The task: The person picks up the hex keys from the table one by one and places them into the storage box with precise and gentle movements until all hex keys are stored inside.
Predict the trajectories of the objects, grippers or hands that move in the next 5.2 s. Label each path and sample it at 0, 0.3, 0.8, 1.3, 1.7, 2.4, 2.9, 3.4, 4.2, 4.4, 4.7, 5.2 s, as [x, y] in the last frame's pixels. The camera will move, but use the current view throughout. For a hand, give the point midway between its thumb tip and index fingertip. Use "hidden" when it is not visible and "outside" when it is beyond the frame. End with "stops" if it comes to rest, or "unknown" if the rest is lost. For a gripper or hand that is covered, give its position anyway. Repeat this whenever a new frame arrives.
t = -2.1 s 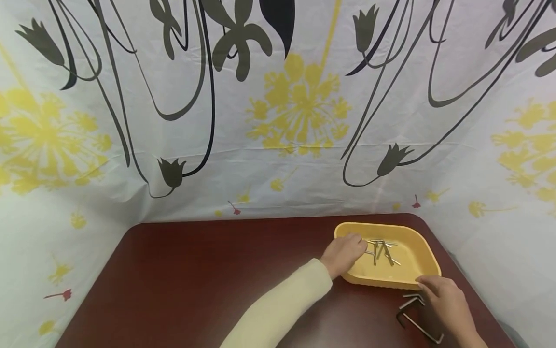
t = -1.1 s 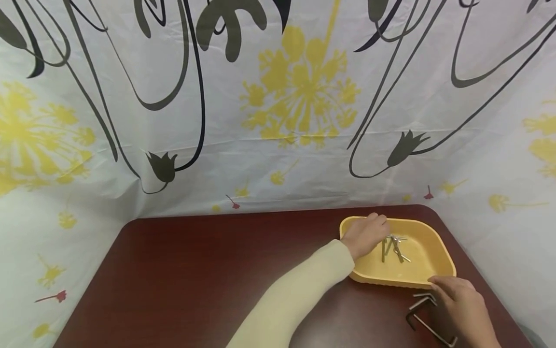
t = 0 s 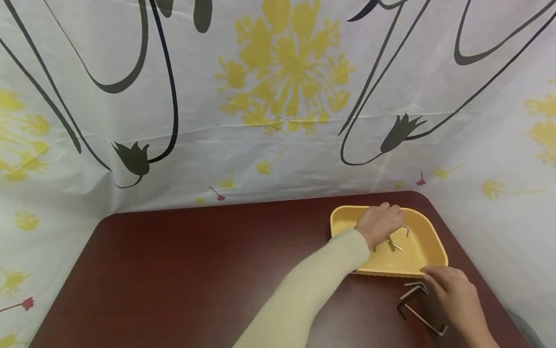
small silver hex key: [406, 230] [407, 231] [406, 237] [407, 233] [413, 234] [418, 236] [408, 241] [401, 245] stops
left hand: [400, 222] [402, 223] [404, 231] [405, 228] [415, 233] [420, 232] [408, 235] [401, 240] [405, 239] [399, 237] [386, 238] [374, 244]

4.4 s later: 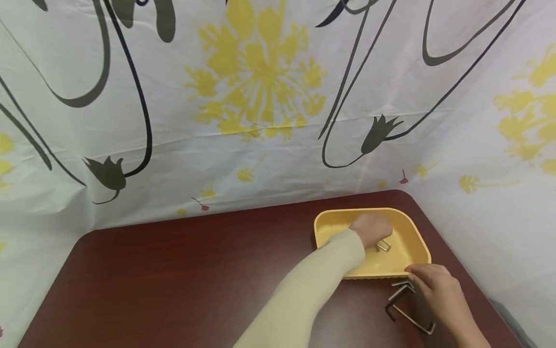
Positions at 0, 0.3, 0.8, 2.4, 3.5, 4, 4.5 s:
left hand: [384, 238] [371, 239] [360, 245] [338, 279] stops

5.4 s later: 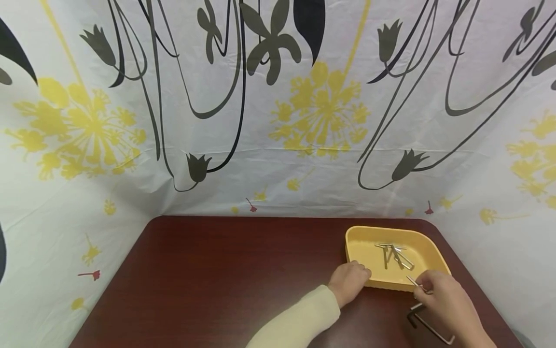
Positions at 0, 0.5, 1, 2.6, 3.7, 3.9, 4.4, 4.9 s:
long silver hex key: [415, 283] [407, 267] [400, 253] [398, 255] hidden hidden hidden hidden
right hand: [424, 289] [418, 275] [410, 261] [405, 252] unknown

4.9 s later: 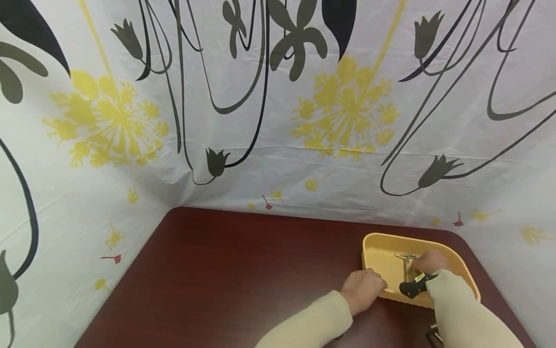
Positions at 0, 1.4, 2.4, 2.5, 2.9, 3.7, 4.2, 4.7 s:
black hex key: [429, 334] [429, 334] hidden hidden hidden hidden [412, 327] [408, 332]
left hand: [385, 291] [383, 292] outside outside outside [423, 345] [409, 339] [401, 341]
right hand: [420, 269] [451, 284] [450, 308] stops

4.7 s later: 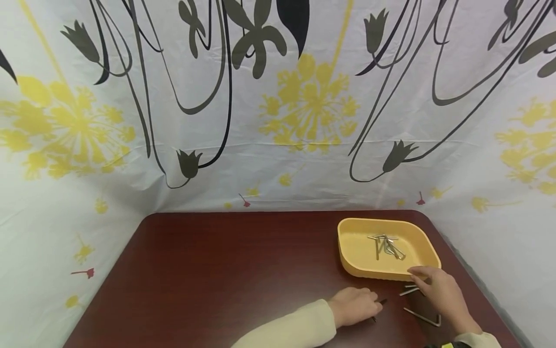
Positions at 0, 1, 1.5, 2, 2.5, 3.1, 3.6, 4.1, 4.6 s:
black hex key: [381, 304] [380, 271] [379, 247] [389, 239] [396, 234] [409, 233] [414, 239] hidden hidden
left hand: [376, 312] [373, 280] [375, 256] [387, 251] [393, 245] [407, 244] [410, 252] [406, 259] [405, 261]

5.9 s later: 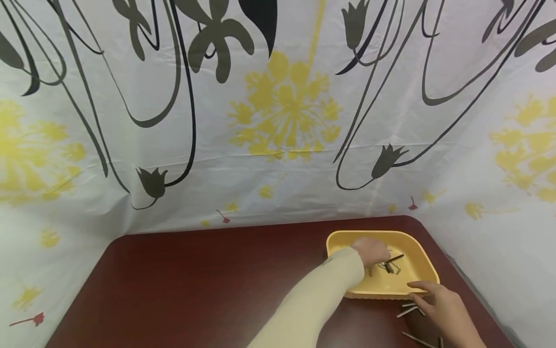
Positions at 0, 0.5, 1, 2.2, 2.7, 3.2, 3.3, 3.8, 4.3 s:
long bronze hex key: [420, 340] [420, 340] [420, 340] hidden hidden [418, 323] [417, 317] [410, 290] [396, 267]
left hand: [380, 265] [367, 267] [349, 276] [343, 289] stops
right hand: [415, 293] [424, 299] [428, 320] unknown

